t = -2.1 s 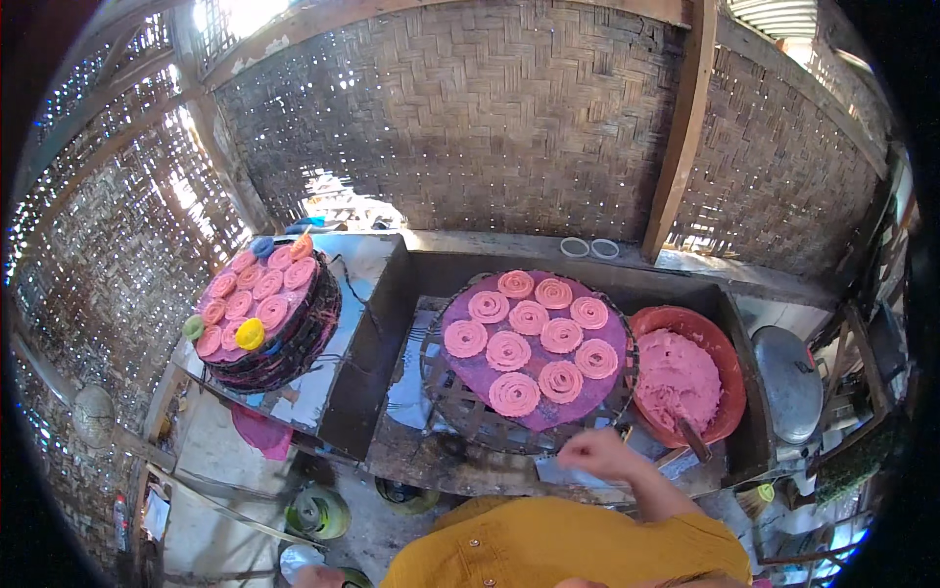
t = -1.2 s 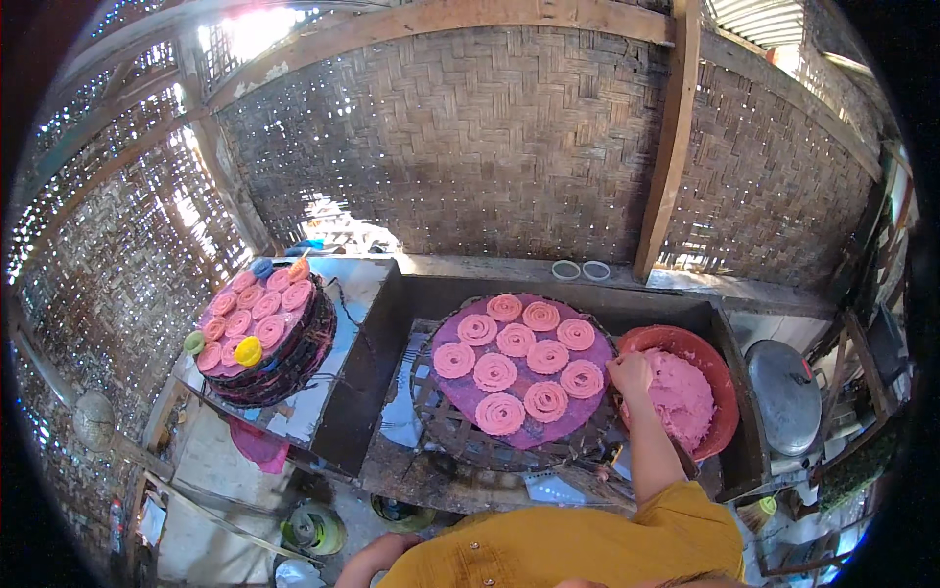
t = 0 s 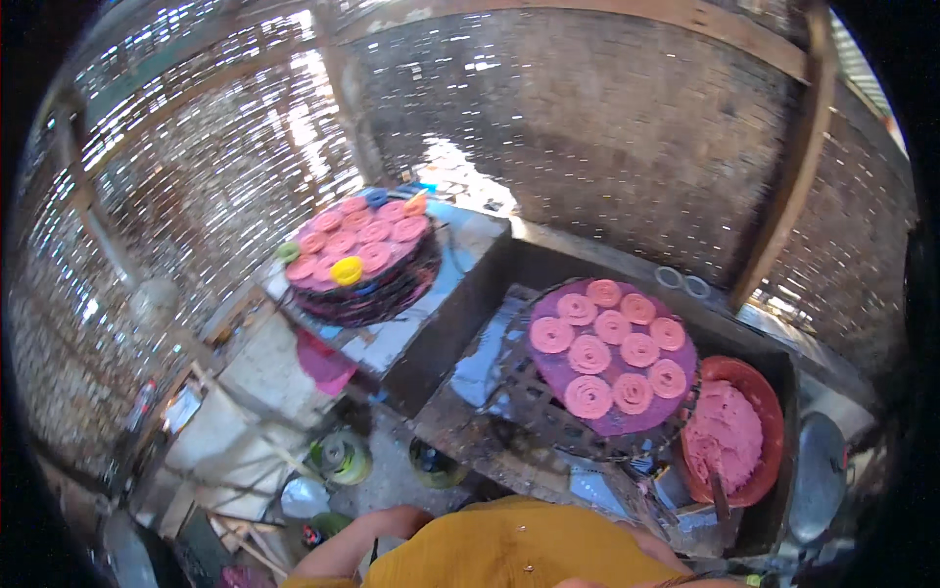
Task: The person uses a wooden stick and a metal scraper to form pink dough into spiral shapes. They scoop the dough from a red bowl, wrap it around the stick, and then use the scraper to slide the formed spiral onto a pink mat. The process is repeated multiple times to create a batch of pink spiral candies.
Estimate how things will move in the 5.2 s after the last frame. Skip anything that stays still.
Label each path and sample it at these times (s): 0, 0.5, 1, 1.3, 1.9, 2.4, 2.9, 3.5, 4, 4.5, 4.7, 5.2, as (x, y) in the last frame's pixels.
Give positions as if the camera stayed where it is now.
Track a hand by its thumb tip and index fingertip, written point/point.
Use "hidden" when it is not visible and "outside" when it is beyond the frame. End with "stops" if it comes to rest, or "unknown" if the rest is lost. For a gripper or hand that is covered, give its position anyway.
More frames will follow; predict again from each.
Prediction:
round pink mesh mat: (320, 347) (320, 347) (320, 347) (320, 347) (318, 336) (287, 342) (212, 289) (573, 316) (626, 329) (576, 254) (565, 215) (613, 290)
left hand: (427, 538)/(437, 528) (422, 570)/(423, 562) (407, 550)/(407, 546) (368, 444)/(376, 444) (338, 341)/(338, 349) (267, 361)/(271, 348) (284, 357)/(274, 318) (465, 346)/(425, 301) (524, 304)/(514, 270) (498, 170)/(513, 141) (532, 112)/(553, 74) (492, 293)/(477, 257)
right hand: (611, 548)/(603, 532) (552, 496)/(549, 481) (521, 477)/(520, 464) (516, 466)/(517, 453) (508, 447)/(510, 436) (500, 445)/(499, 434) (370, 413)/(390, 325) (686, 347)/(693, 330) (708, 367)/(717, 347) (730, 313)/(777, 255) (613, 200)/(651, 81) (717, 306)/(728, 287)

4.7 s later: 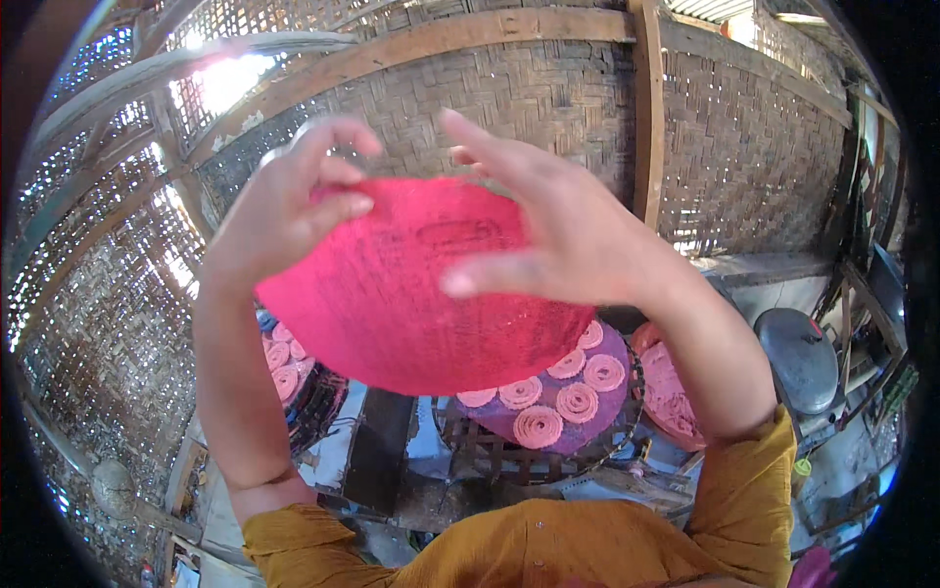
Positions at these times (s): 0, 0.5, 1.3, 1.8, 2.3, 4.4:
round pink mesh mat: (426, 291) (514, 323) (541, 385) (530, 375) stops
wooden press half with brass barrel: hidden hidden (630, 460) (630, 460) (631, 484) (559, 403)
wooden press half with white plunger: hidden hidden hidden hidden (650, 495) (603, 407)
left hand: (361, 203)/(369, 156) (404, 376)/(379, 345) (455, 402)/(436, 372) (439, 400)/(421, 374) (456, 393)/(444, 369) (477, 320)/(537, 284)
right hand: (462, 261)/(462, 123) (623, 290)/(627, 266) (636, 381)/(645, 352) (646, 415)/(654, 394) (654, 515)/(668, 479) (664, 445)/(664, 469)

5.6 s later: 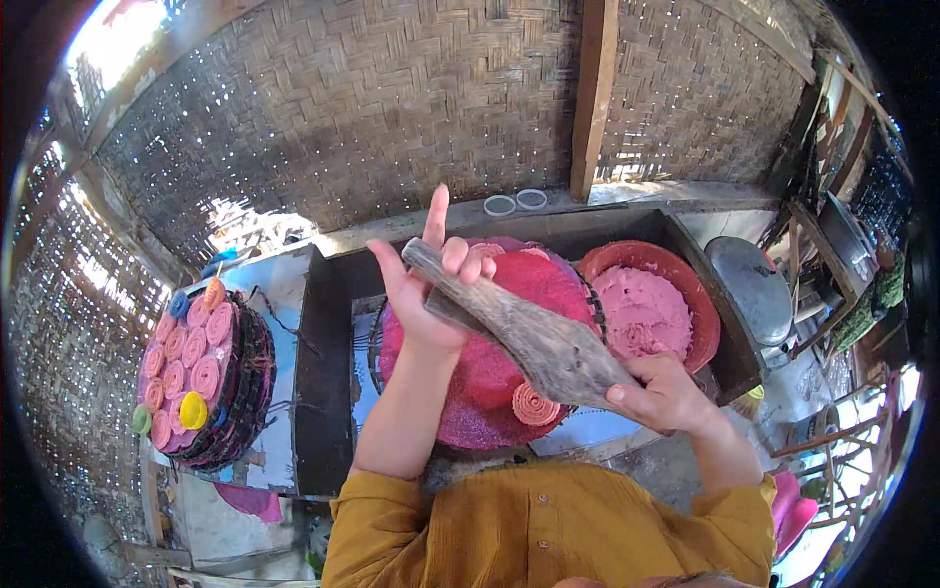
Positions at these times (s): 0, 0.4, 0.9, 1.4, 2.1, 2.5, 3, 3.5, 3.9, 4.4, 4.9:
wooden press half with brass barrel: (507, 344) (477, 354) (487, 341) (523, 330) (554, 333) (633, 324) (625, 343) (567, 336) (540, 357) (545, 350) (578, 312)
wooden press half with white plunger: (551, 347) (521, 354) (537, 347) (570, 342) (584, 318) (677, 310) (794, 307) (685, 310) (649, 356) (644, 356) (634, 354)
metal scraper with wooden handle: (675, 370) (675, 370) (675, 370) (675, 370) (675, 370) (675, 370) (675, 370) (669, 383) (692, 334) (674, 372) (707, 340)
left hand: (373, 244)/(447, 197) (464, 350)/(486, 346) (482, 404)/(486, 391) (517, 431)/(516, 424) (555, 378)/(543, 326) (628, 339)/(617, 321) (633, 369)/(636, 315) (610, 341)/(591, 300) (601, 359)/(563, 322) (600, 360)/(571, 313) (599, 323)/(592, 301)
right hand: (608, 395)/(609, 387) (573, 397)/(574, 391) (591, 393)/(578, 384) (623, 392)/(604, 387) (632, 346)/(599, 385) (667, 328)/(691, 285) (841, 297)/(854, 276) (656, 371)/(661, 361) (711, 345)/(713, 341) (683, 374)/(688, 375) (720, 348)/(711, 345)

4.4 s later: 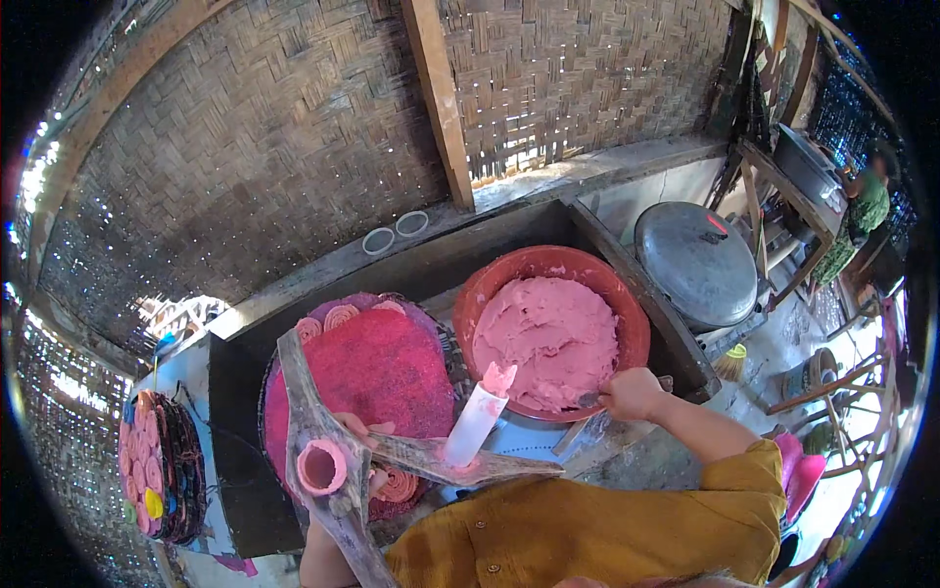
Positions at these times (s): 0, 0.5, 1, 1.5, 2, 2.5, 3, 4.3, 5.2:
wooden press half with brass barrel: (325, 467) (377, 410) (502, 369) (494, 337) (521, 344) (482, 334) (493, 355) (491, 322) (475, 331)
wooden press half with white plunger: (460, 457) (466, 442) (493, 435) (502, 405) (502, 420) (518, 399) (492, 424) (530, 366) (526, 408)
metal scraper with wooden handle: (595, 398) (622, 369) (617, 323) (587, 354) (582, 358) (615, 295) (602, 335) (582, 316) (569, 315)
left hand: (392, 472)/(350, 424) (410, 415)/(401, 388) (526, 393)/(504, 350) (506, 349)/(491, 323) (527, 367)/(503, 335) (501, 350)/(486, 319) (507, 370)/(492, 334) (491, 323)/(481, 303) (501, 345)/(494, 305)
right hand: (604, 403)/(614, 399) (636, 380)/(629, 372) (641, 332)/(617, 291) (630, 346)/(613, 334) (601, 356)/(580, 340) (633, 308)/(637, 273) (630, 337)/(634, 311) (594, 343)/(609, 318) (582, 341)/(591, 321)

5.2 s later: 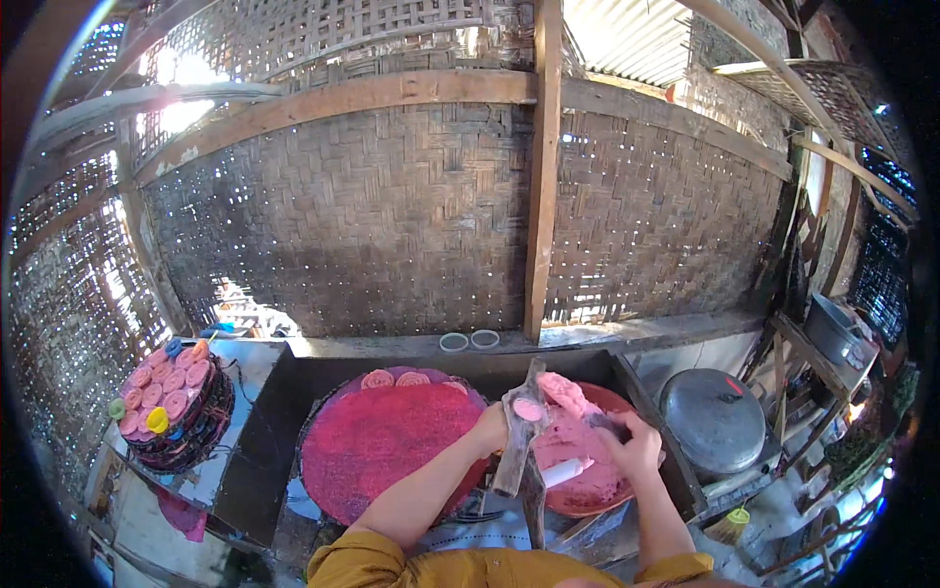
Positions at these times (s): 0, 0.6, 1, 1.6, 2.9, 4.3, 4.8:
wooden press half with brass barrel: (524, 413) (398, 399) (376, 475) (347, 480) (354, 468) (299, 444) (299, 444)
wooden press half with white plunger: (543, 481) (489, 490) (487, 469) (358, 477) (381, 438) (320, 436) (317, 442)
metal scraper with wooden handle: (595, 416) (615, 501) stops
left hand: (541, 427)/(543, 400) (439, 435)/(448, 400) (394, 504)/(404, 457) (370, 519)/(382, 488) (317, 391)/(325, 354) (233, 388)/(238, 379) (233, 393)/(239, 389)
right hand: (600, 437)/(610, 425) (570, 476)/(491, 484) (488, 505)/(483, 443) (376, 551)/(350, 492) (429, 490)/(424, 496) (409, 529)/(418, 496) (409, 533)/(416, 495)

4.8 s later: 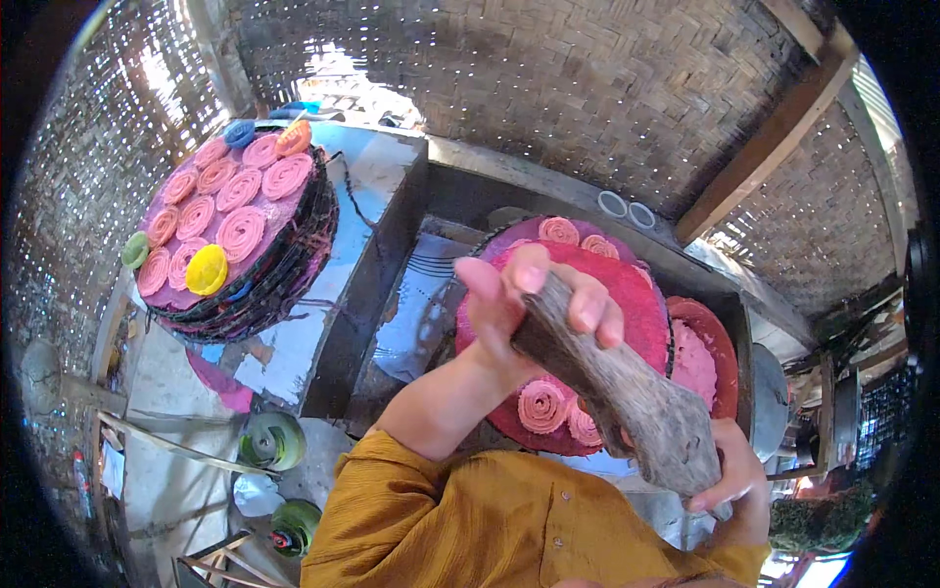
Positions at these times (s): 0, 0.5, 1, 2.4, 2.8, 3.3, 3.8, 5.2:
wooden press half with brass barrel: (587, 390) (539, 377) (535, 378) (631, 361) (636, 364) (568, 390) (527, 335) (488, 354)
wooden press half with white plunger: (646, 404) (603, 382) (588, 366) (685, 364) (691, 368) (624, 368) (568, 308) (545, 350)
left hand: (446, 265)/(519, 284) (435, 229)/(519, 237) (463, 361)/(477, 351) (520, 465)/(529, 428) (513, 466)/(524, 440) (387, 197)/(554, 149) (398, 198)/(466, 160) (302, 234)/(397, 143)
right hand: (688, 511)/(668, 449) (644, 484)/(611, 425) (635, 472)/(588, 414) (699, 470)/(653, 416) (703, 471)/(656, 415) (672, 458)/(607, 421) (613, 340)/(584, 358) (619, 411)/(602, 392)

